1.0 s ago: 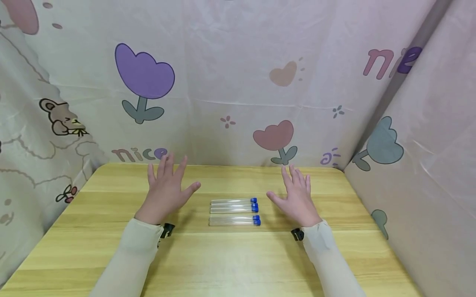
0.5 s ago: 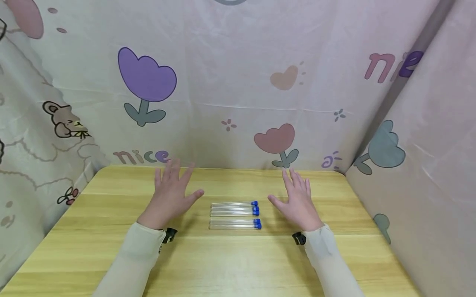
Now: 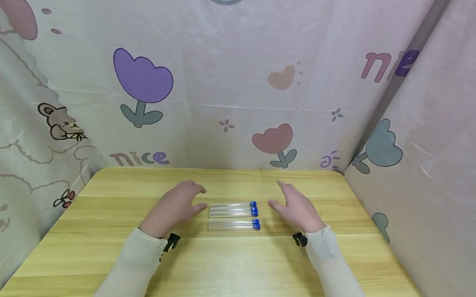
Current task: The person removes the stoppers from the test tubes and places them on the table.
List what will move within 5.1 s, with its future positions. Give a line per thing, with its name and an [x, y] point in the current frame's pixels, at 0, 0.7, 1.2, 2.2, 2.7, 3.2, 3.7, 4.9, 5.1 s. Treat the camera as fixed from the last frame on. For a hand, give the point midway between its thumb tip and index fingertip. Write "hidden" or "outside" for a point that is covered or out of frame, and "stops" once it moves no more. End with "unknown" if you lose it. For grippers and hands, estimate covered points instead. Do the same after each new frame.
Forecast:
clear glass test tube: [231, 228] [231, 228] [232, 226] [234, 214] [235, 187] stops
blue stopper: [257, 227] [257, 227] [258, 226] [261, 219] [265, 182] [266, 188] stops
left hand: [199, 202] [206, 229] [206, 231] [208, 215] [203, 197] [204, 193] stops
right hand: [269, 192] [260, 209] [260, 209] [258, 200] [257, 186] [258, 191] [258, 188] [257, 191] [256, 192]

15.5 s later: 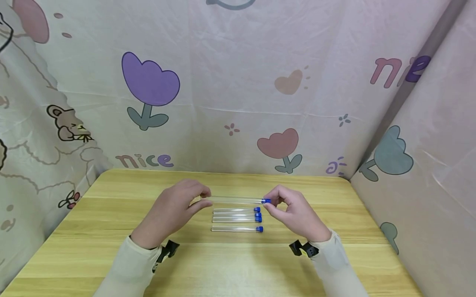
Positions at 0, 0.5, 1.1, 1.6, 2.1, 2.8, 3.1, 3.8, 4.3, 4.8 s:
clear glass test tube: [236, 200] [236, 201] [236, 201] [239, 201] [239, 201] [241, 202] [241, 207] [247, 232] [247, 236] [246, 236]
blue stopper: [266, 200] [265, 202] [266, 203] [268, 202] [269, 202] [271, 202] [271, 201] [275, 197] [282, 198] [289, 202]
left hand: [205, 204] [204, 203] [204, 203] [207, 203] [208, 202] [208, 206] [209, 209] [219, 230] [217, 235] [217, 234]
right hand: [260, 206] [259, 208] [260, 208] [261, 209] [263, 207] [264, 207] [264, 205] [267, 199] [275, 202] [283, 207]

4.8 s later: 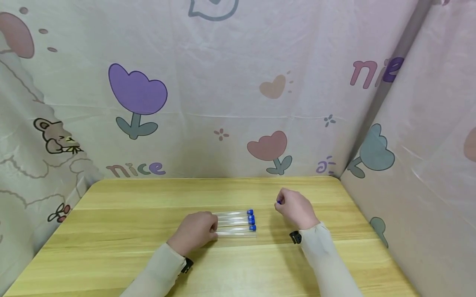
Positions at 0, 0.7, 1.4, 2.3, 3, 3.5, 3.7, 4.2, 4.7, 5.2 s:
clear glass test tube: [231, 234] [230, 229] [224, 228] [223, 247] stops
blue stopper: [279, 202] hidden hidden [275, 217] stops
clear glass test tube: [230, 229] [230, 229] [230, 229] [226, 228] [228, 202] [231, 196] [230, 195] [230, 195] stops
blue stopper: [253, 228] [253, 228] [253, 228] [250, 229] [253, 195] [260, 190] [259, 190] [259, 191] [258, 192] [255, 192]
left hand: [210, 238] [208, 234] [206, 231] [199, 231] [202, 214] [203, 208] [202, 204] [202, 201] stops
right hand: [274, 207] [275, 214] [273, 217] [270, 210] [260, 198] [254, 194] [255, 194] [257, 195] [256, 198] [255, 199]

